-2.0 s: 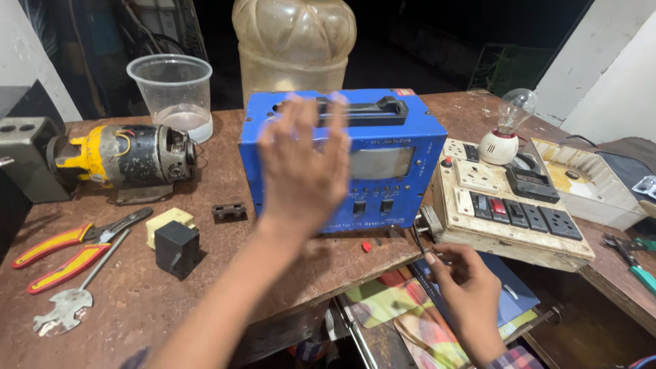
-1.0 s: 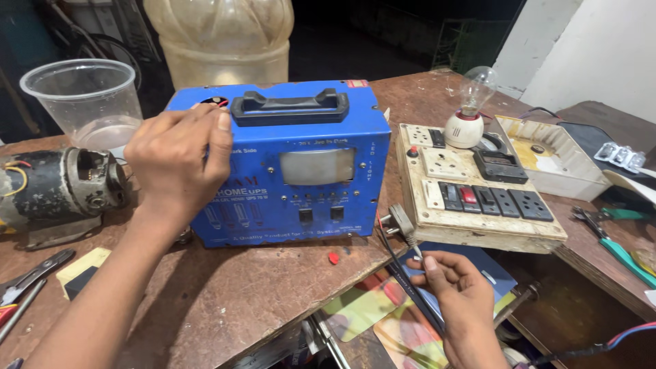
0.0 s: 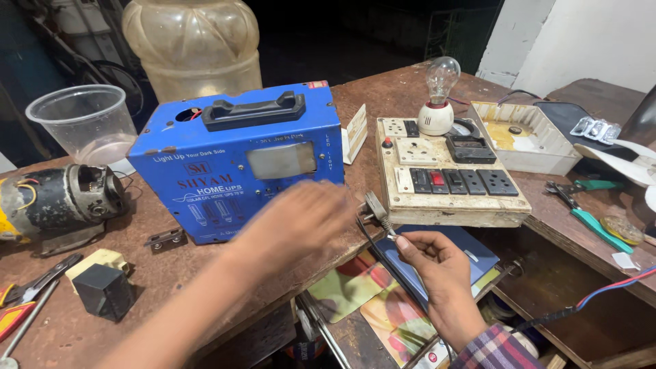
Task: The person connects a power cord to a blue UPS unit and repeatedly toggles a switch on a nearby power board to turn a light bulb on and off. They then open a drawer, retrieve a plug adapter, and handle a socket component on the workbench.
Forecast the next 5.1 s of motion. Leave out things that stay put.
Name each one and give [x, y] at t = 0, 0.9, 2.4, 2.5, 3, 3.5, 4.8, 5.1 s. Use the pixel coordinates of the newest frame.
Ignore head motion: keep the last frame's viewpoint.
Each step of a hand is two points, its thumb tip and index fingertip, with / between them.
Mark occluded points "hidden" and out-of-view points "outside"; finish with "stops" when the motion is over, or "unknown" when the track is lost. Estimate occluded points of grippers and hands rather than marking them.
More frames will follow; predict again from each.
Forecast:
grey power cord with plug: [382, 217] [377, 200] [395, 219] [397, 219] [399, 222] [400, 222] [409, 239] [408, 237]
left hand: [329, 224]/[352, 202] [398, 231]/[400, 219] [348, 218]/[363, 194] [358, 215]/[361, 198] [358, 218]/[362, 189] [352, 231]/[370, 197] [375, 207]/[382, 197] [355, 197]/[368, 191]
right hand: [402, 241]/[401, 240] [411, 244]/[425, 215] [400, 250]/[399, 236] [400, 250]/[398, 237] [399, 249]/[398, 235] [404, 248]/[402, 237] [424, 240]/[416, 238] [430, 244]/[423, 242]

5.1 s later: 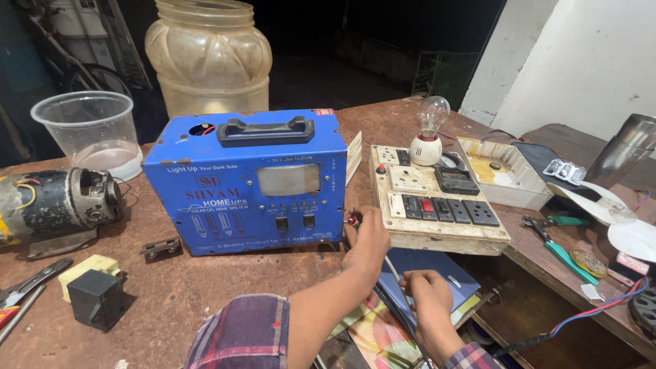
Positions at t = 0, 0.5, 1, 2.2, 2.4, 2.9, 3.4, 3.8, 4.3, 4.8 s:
grey power cord with plug: [393, 270] [393, 270] [393, 268] [390, 265] [392, 272] [391, 274] [394, 283] stops
left hand: [345, 227]/[357, 222] [344, 227]/[356, 221] [350, 236]/[352, 223] [362, 237]/[359, 226] [363, 234]/[358, 207] [350, 235]/[351, 230] [348, 234]/[352, 222] [350, 226]/[354, 214] stops
right hand: [413, 277]/[406, 274] [417, 277]/[410, 275] [415, 277]/[408, 276] [417, 274]/[408, 271] [421, 257]/[429, 250] [441, 273]/[459, 282] [482, 295]/[507, 317] [496, 300]/[521, 322] [492, 300]/[517, 321] [489, 298]/[514, 318]

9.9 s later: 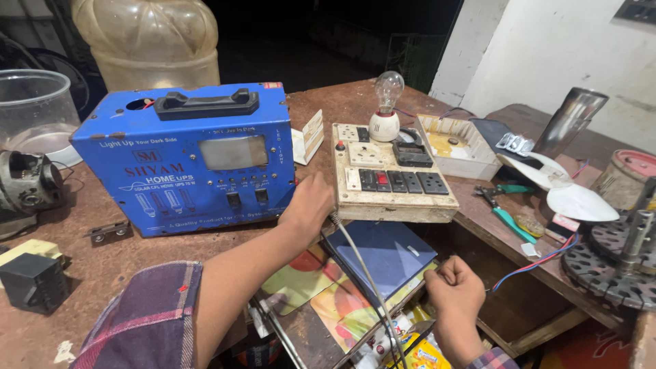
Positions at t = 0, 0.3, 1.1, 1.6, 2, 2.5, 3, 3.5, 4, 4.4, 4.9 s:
grey power cord with plug: [357, 254] [356, 252] [349, 243] stops
left hand: [312, 206]/[314, 201] [317, 203]/[322, 201] [284, 108]/[288, 102] [295, 91]/[289, 111] [296, 102]/[282, 123] [298, 93]/[287, 108] [296, 102]/[285, 118] [302, 97]/[298, 97] [308, 91]/[301, 97] [310, 99]/[296, 113] [307, 94]/[306, 92]
right hand: [426, 272]/[447, 286] [421, 275]/[441, 285] [402, 301]/[425, 311] [399, 306]/[421, 315] [401, 305]/[422, 313] [398, 302]/[419, 310] [401, 301]/[422, 309] [406, 287]/[424, 295] [528, 272]/[519, 266] [509, 267]/[503, 264] [505, 265]/[500, 262]

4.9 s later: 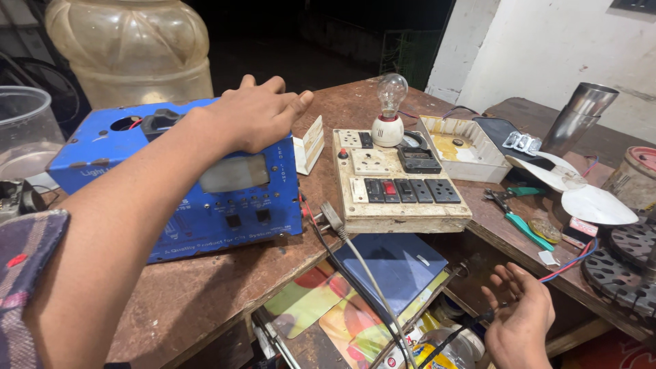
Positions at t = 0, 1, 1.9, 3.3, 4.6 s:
left hand: [307, 101]/[305, 98] [318, 108]/[304, 115] [257, 215]/[242, 128] [242, 215]/[262, 147] [261, 198]/[267, 144]
right hand: [519, 271]/[514, 268] [512, 269]/[504, 265] [495, 262]/[486, 258] [480, 264]/[474, 257] [470, 263]/[463, 259]

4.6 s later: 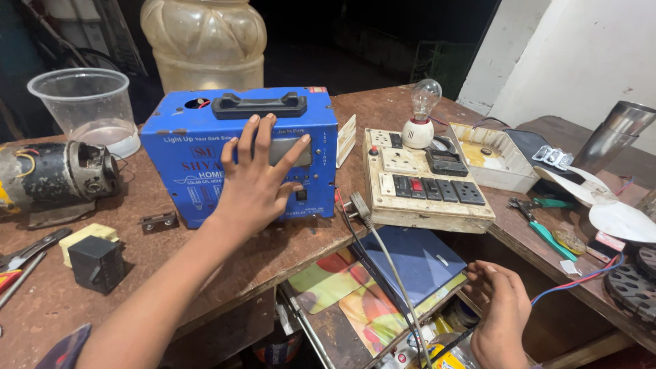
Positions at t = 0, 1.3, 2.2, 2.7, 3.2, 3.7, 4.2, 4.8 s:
left hand: [296, 187]/[308, 136] [337, 151]/[307, 121] [336, 163]/[310, 138] [331, 161]/[306, 136] [396, 216]/[388, 191] [396, 223]/[386, 190] [402, 219]/[388, 193] [406, 221]/[393, 196]
right hand: [492, 271]/[485, 266] [541, 288]/[522, 280] [533, 289]/[527, 271] [550, 298]/[526, 287] [483, 281]/[493, 270] [423, 269]/[430, 205] [418, 261]/[432, 204] [417, 264]/[433, 201]

